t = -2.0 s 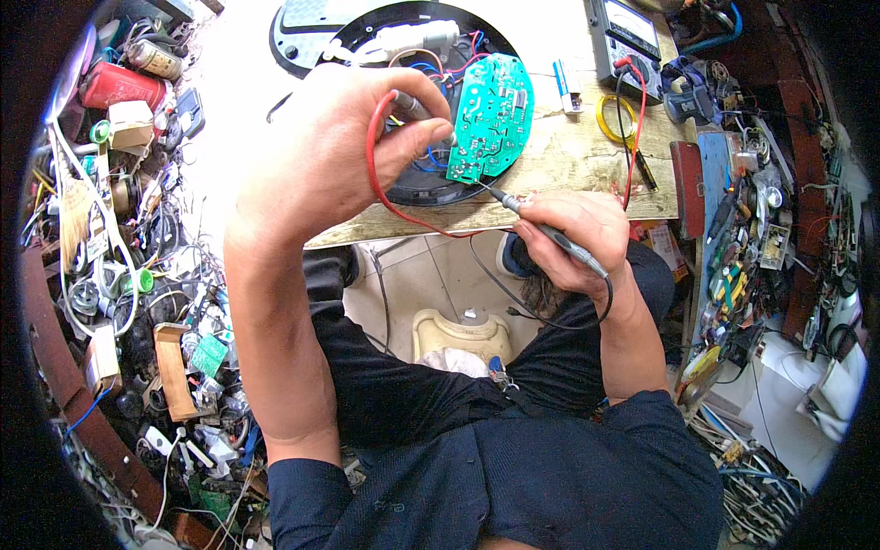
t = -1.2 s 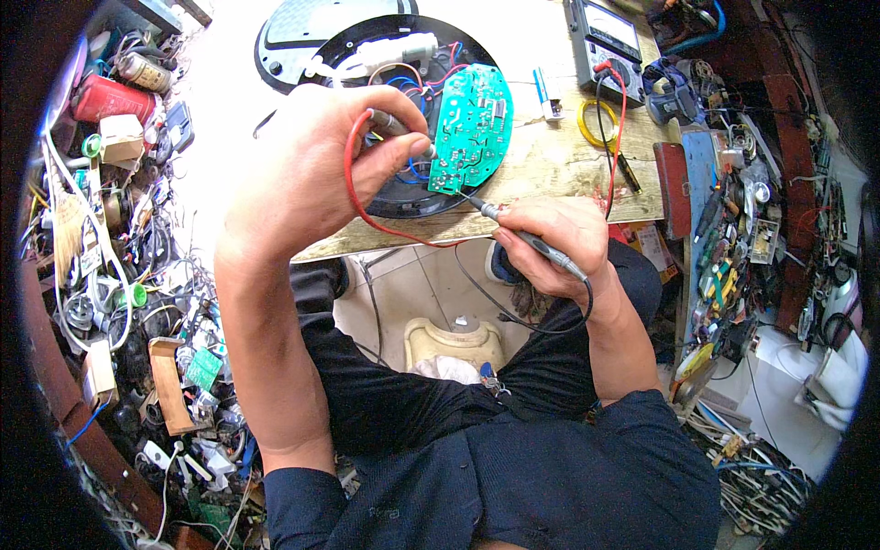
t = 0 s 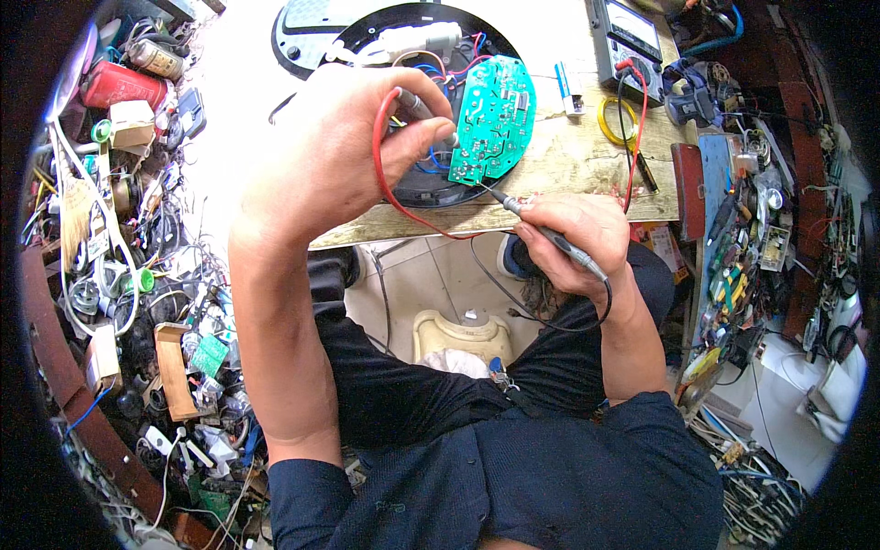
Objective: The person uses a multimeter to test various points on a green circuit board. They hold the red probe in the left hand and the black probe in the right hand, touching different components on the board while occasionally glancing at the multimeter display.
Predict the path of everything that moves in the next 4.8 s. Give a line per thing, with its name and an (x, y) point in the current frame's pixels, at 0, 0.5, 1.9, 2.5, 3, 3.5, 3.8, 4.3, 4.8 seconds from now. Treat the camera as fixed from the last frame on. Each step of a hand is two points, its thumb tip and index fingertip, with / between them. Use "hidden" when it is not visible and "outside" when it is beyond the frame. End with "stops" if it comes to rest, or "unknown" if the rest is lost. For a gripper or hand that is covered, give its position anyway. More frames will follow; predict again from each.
gray test probe with black lead: (549, 231) (543, 233) (536, 238) (546, 234) (545, 234) (546, 232) (551, 228) (558, 215) (557, 215)
right hand: (527, 225)/(526, 212) (524, 227)/(525, 215) (521, 233)/(522, 219) (526, 226)/(527, 213) (524, 226)/(525, 214) (525, 226)/(527, 215) (529, 220)/(533, 207) (531, 208)/(537, 195) (528, 209)/(535, 197)

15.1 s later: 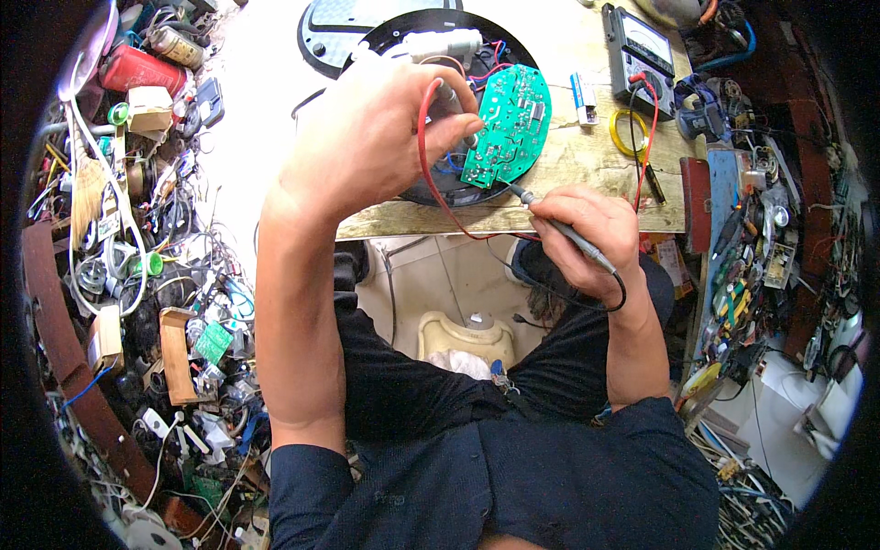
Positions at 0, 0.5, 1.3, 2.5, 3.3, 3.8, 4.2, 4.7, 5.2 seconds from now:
gray test probe with black lead: (562, 228) (563, 226) (566, 228) (580, 220) (581, 209) (579, 203) (581, 203) (580, 205) (574, 209)
right hand: (541, 221)/(540, 207) (541, 220)/(540, 208) (541, 221)/(542, 207) (561, 212)/(566, 196) (554, 197)/(556, 187) stops

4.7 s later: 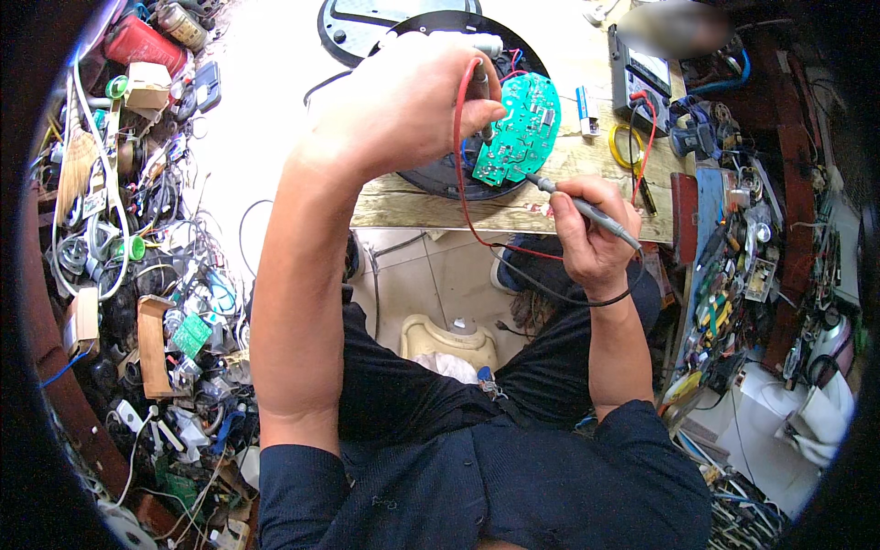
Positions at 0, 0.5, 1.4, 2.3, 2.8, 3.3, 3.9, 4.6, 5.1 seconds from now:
gray test probe with black lead: (584, 208) (579, 211) (569, 209) (569, 208) (567, 207) (570, 207) (600, 267) (457, 541) (432, 537)
right hand: (558, 194)/(561, 187) (557, 196)/(562, 188) (540, 202)/(547, 190) (540, 202)/(545, 191) (541, 202)/(545, 190) (541, 201)/(547, 189) (562, 291)/(567, 260) outside outside

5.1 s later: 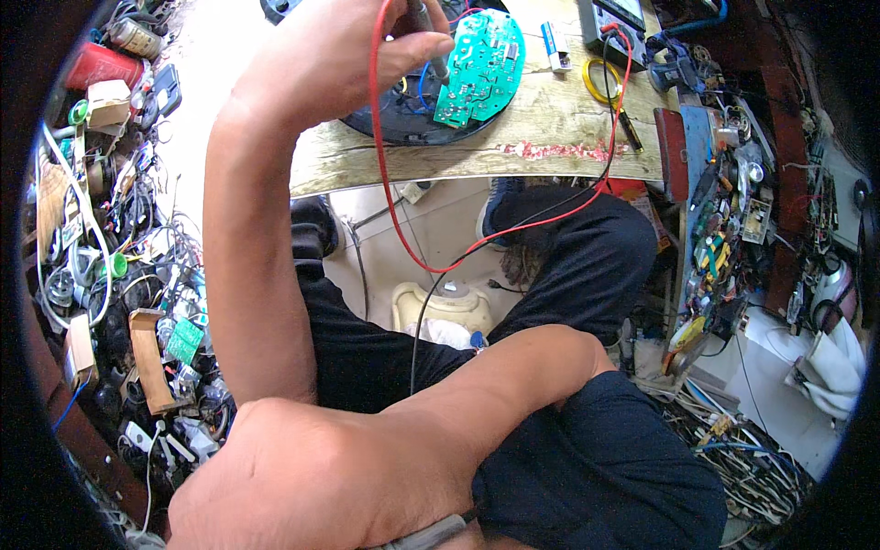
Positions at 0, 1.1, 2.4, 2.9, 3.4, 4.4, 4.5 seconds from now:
gray test probe with black lead: (413, 540) (370, 531) (397, 533) (316, 499) (489, 342) (538, 250) (538, 251)

